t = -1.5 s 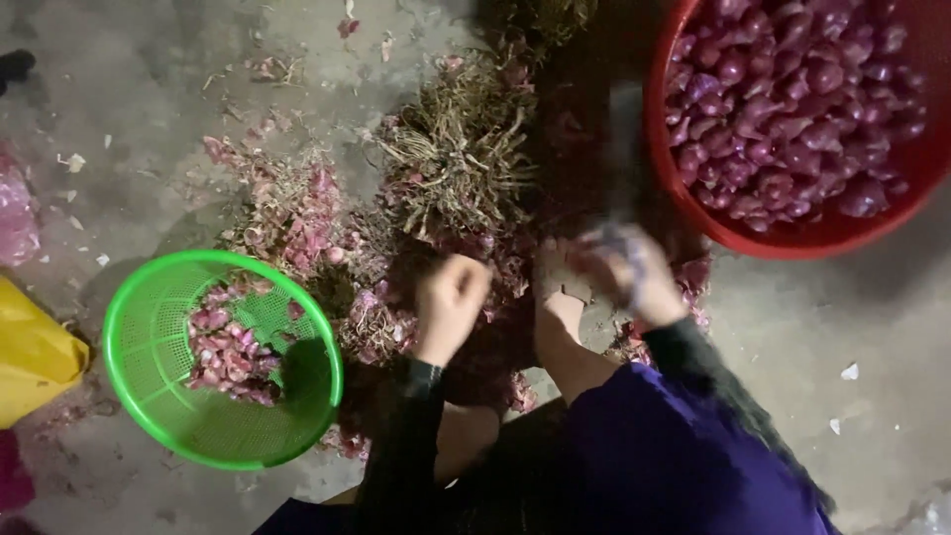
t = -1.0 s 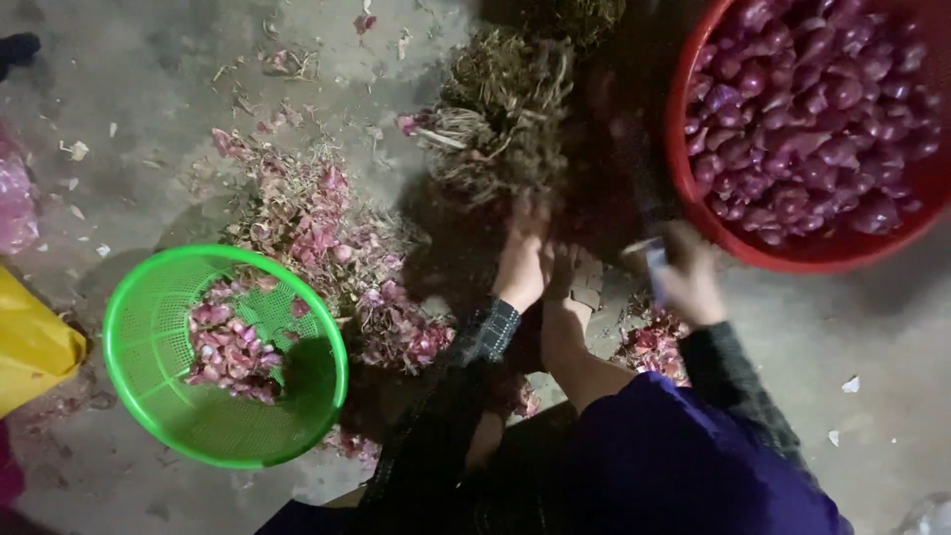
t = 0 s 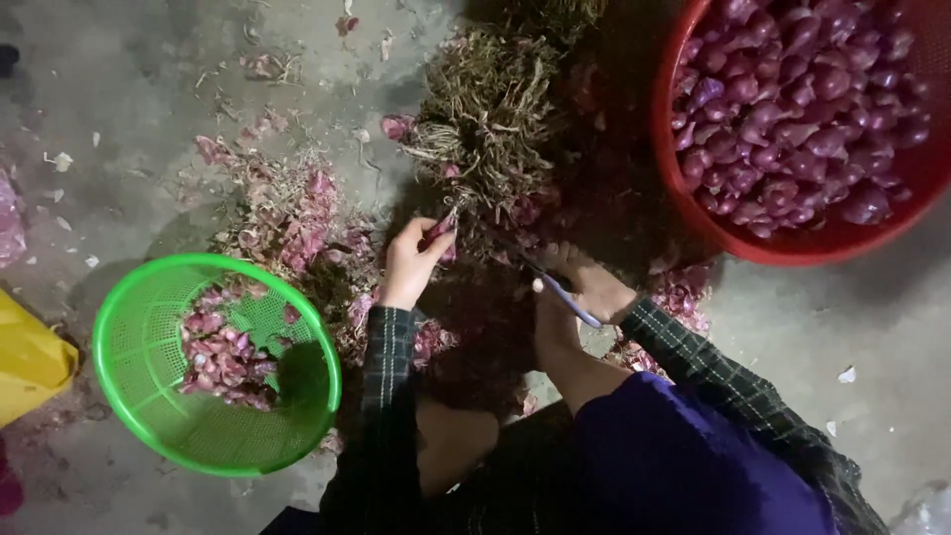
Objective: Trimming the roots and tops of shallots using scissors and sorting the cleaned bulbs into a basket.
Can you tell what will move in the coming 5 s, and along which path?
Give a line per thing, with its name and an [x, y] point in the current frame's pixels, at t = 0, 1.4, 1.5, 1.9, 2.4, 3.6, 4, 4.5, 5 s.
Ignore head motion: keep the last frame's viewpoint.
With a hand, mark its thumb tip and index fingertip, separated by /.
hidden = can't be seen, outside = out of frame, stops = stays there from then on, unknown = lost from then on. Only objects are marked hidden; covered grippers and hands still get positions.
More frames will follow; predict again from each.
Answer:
scissors with purple handles: [535, 270] [512, 281] [511, 278] [503, 244] [477, 252] outside outside [402, 524] [470, 479]
pink shallot cluster: [443, 238] [419, 244] [420, 245] [436, 258] [423, 330] outside outside outside outside
left hand: [461, 239]/[447, 229] [422, 252]/[405, 232] [422, 256]/[409, 234] [438, 262]/[433, 235] [427, 374]/[418, 328] outside outside outside outside
right hand: [537, 284]/[543, 271] [534, 314]/[547, 278] [530, 314]/[548, 284] [504, 299]/[515, 257] [456, 348]/[458, 307] outside outside outside outside/[417, 498]

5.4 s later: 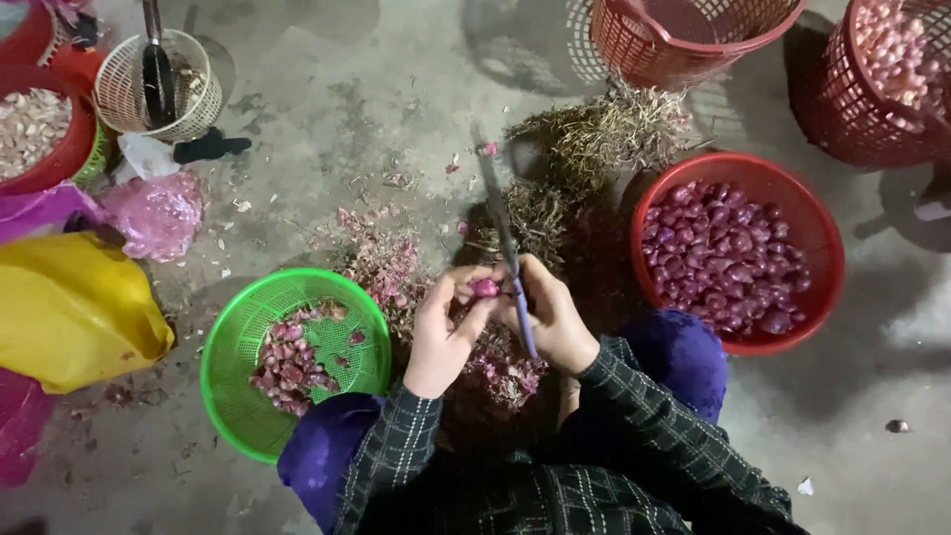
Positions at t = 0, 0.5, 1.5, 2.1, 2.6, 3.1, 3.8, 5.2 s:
scissors with purple handles: [508, 253] [524, 238] [530, 242] [507, 254] [456, 298] [495, 306] [489, 306] [550, 304]
pink shallot cluster: [478, 290] [488, 287] [488, 303] [476, 284] [450, 279] [424, 273] [430, 276] [568, 269]
left hand: [495, 300]/[491, 273] [497, 285]/[503, 281] [487, 303]/[487, 304] [481, 280]/[477, 269] [452, 270]/[463, 273] [408, 277]/[411, 256] [424, 273]/[418, 257] [576, 234]/[583, 241]
right hand: [494, 304]/[496, 272] [504, 295]/[497, 280] [507, 303]/[502, 290] [487, 307]/[491, 269] [471, 345]/[471, 303] [505, 352]/[522, 294] [500, 349]/[517, 323] [543, 345]/[565, 320]

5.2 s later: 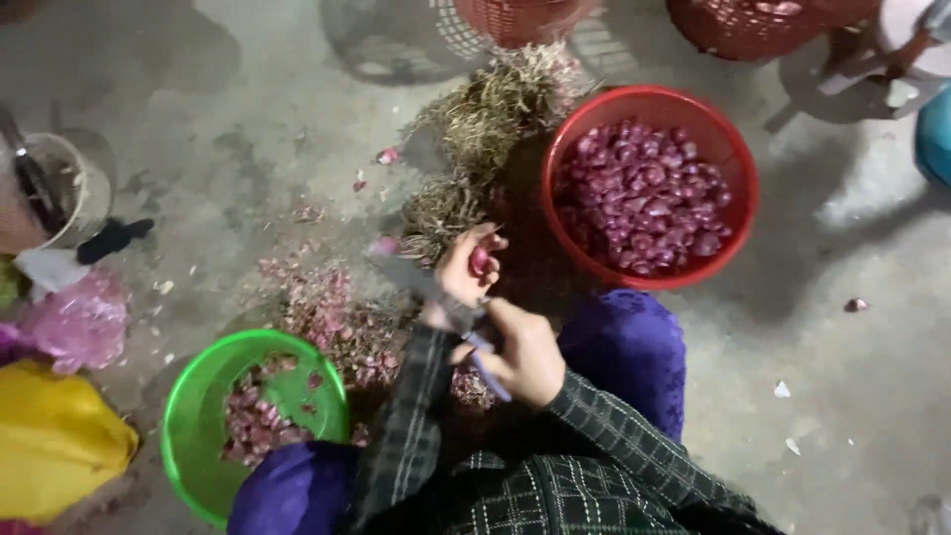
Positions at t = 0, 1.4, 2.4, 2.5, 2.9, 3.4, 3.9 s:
scissors with purple handles: [453, 312] [408, 337] [421, 295] [427, 290] [423, 293] [425, 296] [434, 291]
pink shallot cluster: [480, 262] [315, 331] [409, 331] [409, 331] [412, 334] [414, 340] [399, 336]
left hand: [476, 225]/[487, 229] [327, 337]/[306, 321] [397, 350]/[404, 325] [410, 356]/[413, 329] [406, 351]/[408, 328] stops
right hand: [454, 357]/[475, 321] [417, 382]/[431, 323] [409, 353]/[418, 331] [416, 344]/[420, 336] [411, 349]/[422, 324] [432, 355]/[424, 328] [416, 346]/[423, 311]

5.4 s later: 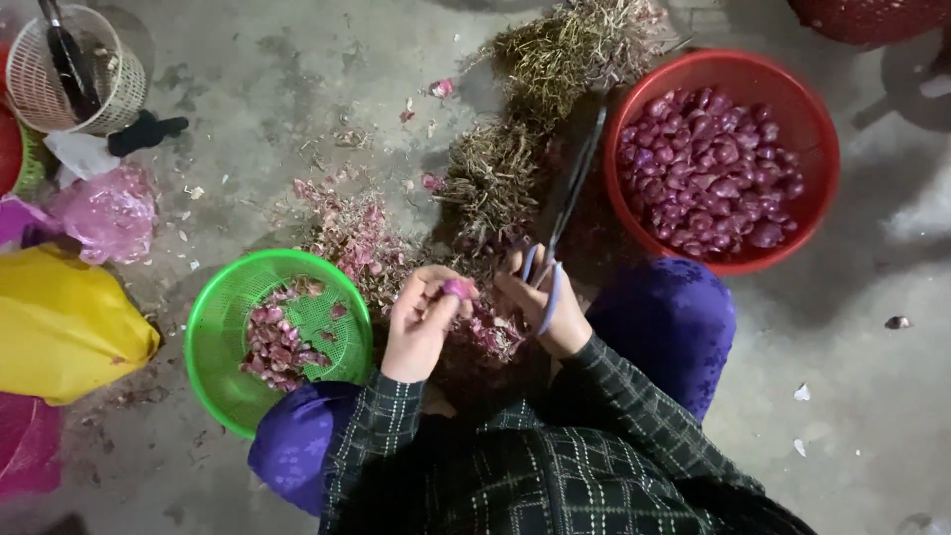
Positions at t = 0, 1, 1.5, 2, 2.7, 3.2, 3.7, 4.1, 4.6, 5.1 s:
scissors with purple handles: [559, 230] [535, 298] [860, 309] [579, 305] [538, 247] [524, 258] [512, 263] [508, 266] [536, 256] [542, 258]
bunch of shallots with dried stalks: [487, 181] [487, 181] [501, 171] [475, 178] [479, 164] stops
pink shallot cluster: [458, 288] [484, 286] hidden hidden hidden hidden hidden hidden hidden hidden
left hand: [461, 294]/[457, 275] [502, 290]/[493, 284] [505, 221]/[465, 189] [442, 202]/[439, 186] [443, 212]/[445, 210] [467, 220]/[464, 215] [453, 236]/[456, 239] [449, 242]/[453, 244] [443, 242]/[449, 239] [464, 248]/[454, 231]
right hand: [496, 281]/[509, 277] [516, 339]/[538, 315] [876, 328]/[829, 302] [575, 331]/[588, 324] [545, 263]/[553, 251] [531, 267]/[541, 273] [512, 271]/[527, 285] [510, 280]/[524, 279] [545, 268]/[551, 263] [550, 269]/[558, 261]

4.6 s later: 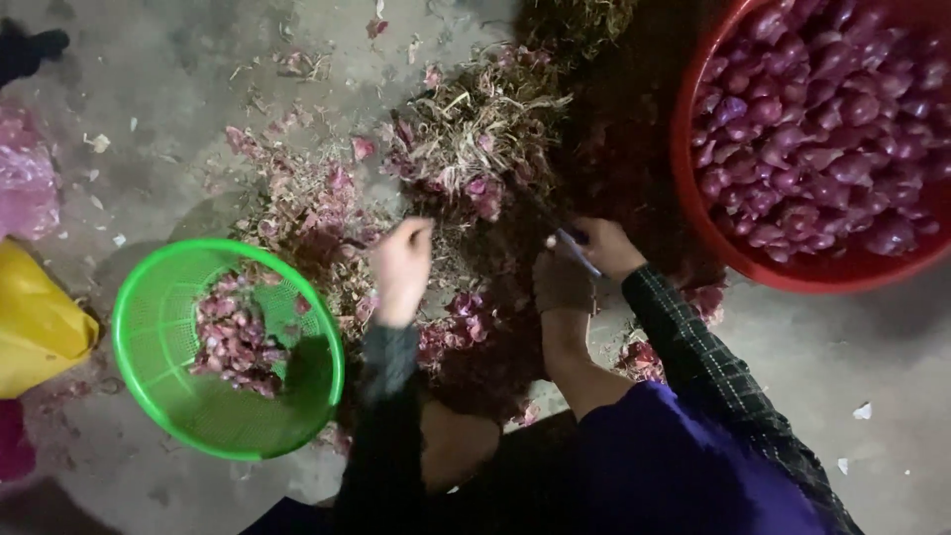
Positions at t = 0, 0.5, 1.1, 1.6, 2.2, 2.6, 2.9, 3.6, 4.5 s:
scissors with purple handles: [553, 226] [561, 231] [539, 245] [545, 234] [529, 266] [528, 265] [522, 261] [506, 238] [549, 236]
reddish shallot bulb: hidden hidden hidden [450, 228] [446, 232] [445, 234] [445, 237] [480, 259] [507, 268]
left hand: [429, 234]/[437, 229] [457, 219]/[444, 198] [485, 226]/[467, 199] [439, 213]/[448, 216] [455, 229]/[447, 217] [453, 228]/[450, 222] [454, 232]/[452, 229] [498, 266]/[483, 240] [501, 265]/[508, 257]
right hand: [565, 246]/[572, 232] [571, 249]/[582, 232] [545, 264]/[561, 257] [561, 256]/[565, 248] [530, 284]/[549, 283] [530, 280]/[542, 286] [516, 276]/[543, 289] [499, 292]/[509, 268] [514, 281]/[523, 253]

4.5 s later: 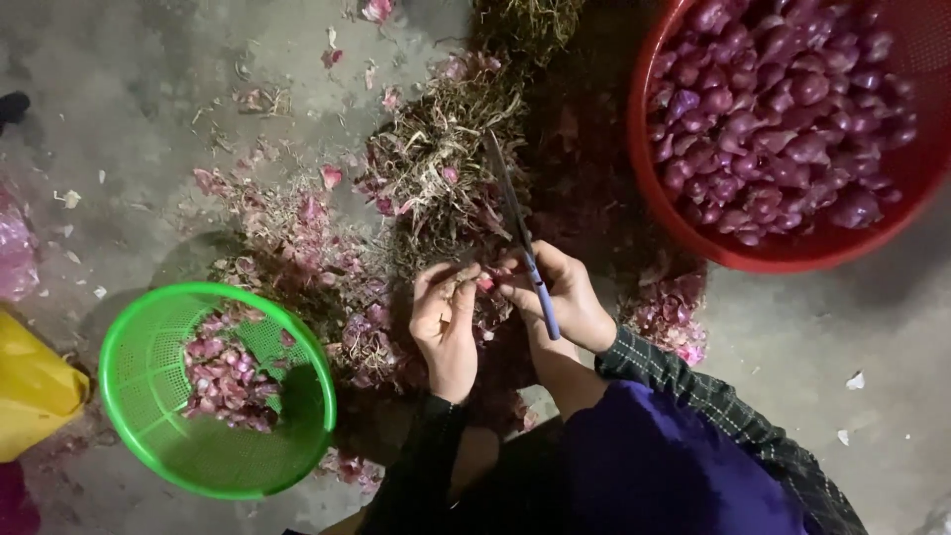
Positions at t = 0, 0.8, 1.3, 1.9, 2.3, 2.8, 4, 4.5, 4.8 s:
scissors with purple handles: [525, 245] [507, 262] [517, 239] [525, 229] [533, 220] [510, 264] [568, 266] [580, 262] [532, 278]
bunch of shallots with dried stalks: [443, 156] [443, 156] [443, 156] [443, 156] [443, 156] [443, 156] [443, 156] [440, 135] [442, 140]
reddish shallot bulb: [484, 281] [482, 280] [485, 291] [483, 275] [484, 275] [419, 260] [613, 172] hidden hidden
left hand: [475, 280]/[482, 271] [482, 290]/[474, 272] [466, 283]/[471, 279] [494, 284]/[480, 256] [476, 279]/[471, 276] [423, 268]/[412, 252] [487, 194]/[497, 163] [469, 203]/[467, 182] [413, 241]/[417, 232]
right hand: [494, 293]/[501, 264] [498, 290]/[506, 265] [492, 287]/[498, 274] [502, 267]/[503, 262] [497, 273]/[501, 264] [511, 303]/[519, 271] [567, 291]/[584, 280] [573, 274]/[587, 278] [540, 298]/[543, 290]

